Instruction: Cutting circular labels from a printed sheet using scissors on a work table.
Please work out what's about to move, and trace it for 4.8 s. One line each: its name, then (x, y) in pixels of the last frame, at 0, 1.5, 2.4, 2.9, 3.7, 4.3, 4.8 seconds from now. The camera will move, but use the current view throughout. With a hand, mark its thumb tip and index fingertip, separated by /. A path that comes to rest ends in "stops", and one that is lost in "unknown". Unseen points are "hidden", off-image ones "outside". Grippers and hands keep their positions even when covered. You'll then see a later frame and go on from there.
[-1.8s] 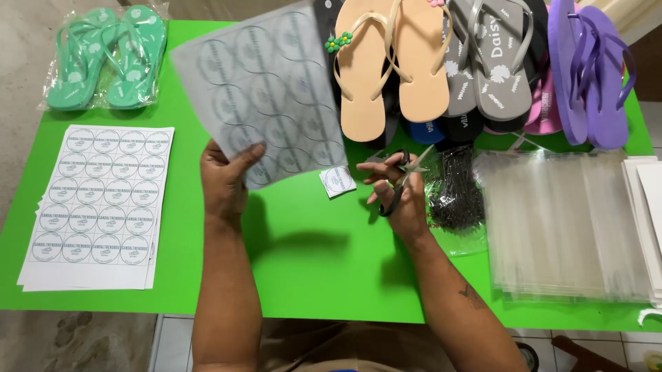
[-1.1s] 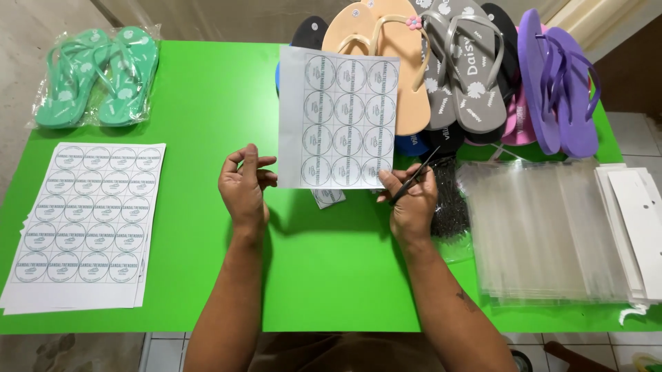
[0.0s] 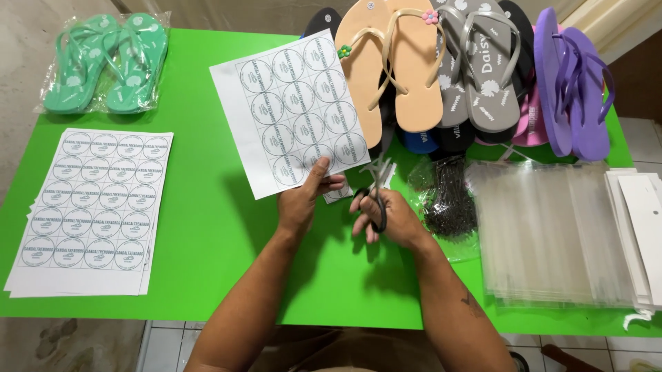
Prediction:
printed sheet of round labels: (291, 114) (320, 122) (315, 123) (313, 122) (312, 122) (321, 121) (329, 126)
black-handled scissors: (374, 194) (361, 210) (360, 209) (359, 207) (359, 206) (362, 207) (367, 207)
left hand: (325, 162)/(333, 170) (352, 171)/(348, 164) (350, 171)/(343, 162) (348, 166)/(344, 158) (345, 166)/(343, 160) (354, 169)/(341, 177) (361, 169)/(346, 165)
right hand: (361, 196)/(356, 207) (343, 214)/(352, 236) (342, 217)/(354, 240) (340, 215)/(355, 239) (340, 216)/(357, 239) (343, 215)/(356, 238) (346, 209)/(355, 234)

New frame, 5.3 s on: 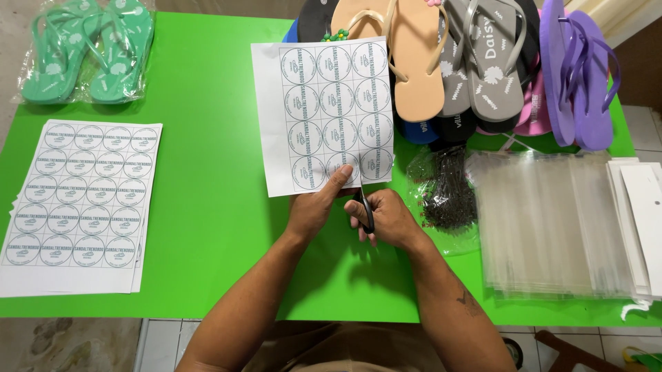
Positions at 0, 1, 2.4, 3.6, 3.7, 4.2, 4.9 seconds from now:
printed sheet of round labels: (325, 117) (324, 118) (329, 119) (334, 122) (334, 121) (338, 121) (345, 121)
left hand: (361, 157)/(346, 155) (346, 166)/(330, 162) (353, 157)/(339, 156) (357, 164)/(341, 153) (355, 163)/(341, 154) (347, 166)/(335, 163) (363, 164)/(348, 172)
right hand: (342, 202)/(354, 227) (340, 201)/(354, 227) (342, 197)/(355, 225) (346, 194)/(356, 221) (345, 194)/(356, 221) (344, 194)/(353, 220) (353, 186)/(358, 216)

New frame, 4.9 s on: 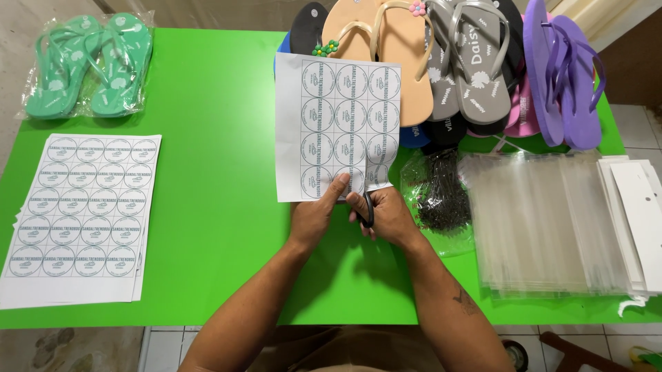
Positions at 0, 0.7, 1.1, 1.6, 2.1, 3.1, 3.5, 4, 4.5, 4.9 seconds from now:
printed sheet of round labels: (337, 128) (337, 128) (336, 127) (342, 129) (341, 130) (332, 134) (322, 150) stops
left hand: (356, 169)/(342, 178) (356, 160)/(343, 174) (356, 162)/(343, 177) (364, 161)/(346, 180) (367, 156)/(346, 169) (279, 149)/(286, 141) (320, 174)/(308, 162) stops
right hand: (347, 191)/(353, 220) (346, 191)/(352, 220) (344, 192)/(352, 220) (349, 190)/(355, 218) (350, 190)/(357, 219) (346, 205)/(363, 219) (347, 214)/(360, 228) (343, 206)/(363, 230) (343, 205)/(356, 228) (342, 206)/(354, 228)

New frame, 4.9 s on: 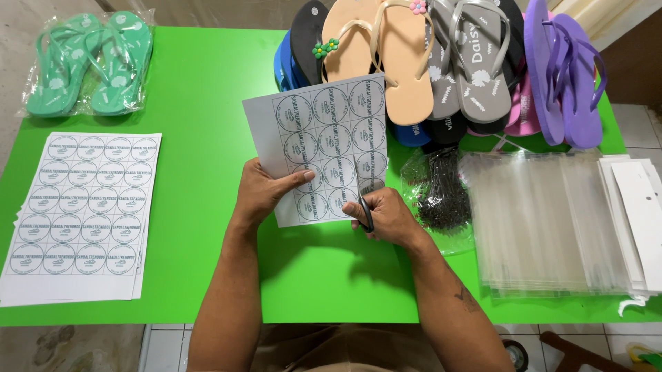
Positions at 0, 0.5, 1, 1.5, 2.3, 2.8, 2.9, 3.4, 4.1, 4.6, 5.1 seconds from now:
printed sheet of round labels: (321, 151) (320, 151) (323, 157) (323, 156) (323, 161) (323, 160) (322, 159) (324, 166) stops

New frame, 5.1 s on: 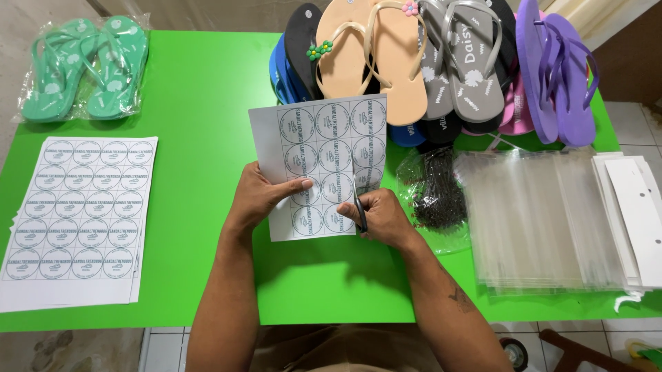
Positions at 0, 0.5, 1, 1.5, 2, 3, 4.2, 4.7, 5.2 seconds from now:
printed sheet of round labels: (319, 167) (322, 172) (322, 173) (322, 170) (319, 178) (323, 180) stops

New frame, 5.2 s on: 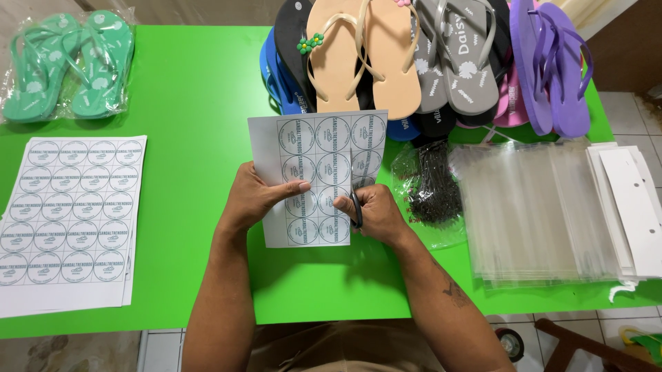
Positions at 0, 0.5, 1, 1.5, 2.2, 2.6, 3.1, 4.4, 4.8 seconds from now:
printed sheet of round labels: (317, 178) (316, 178) (318, 185) (318, 184) (316, 185) (317, 187) (316, 187) (320, 192) (321, 192)

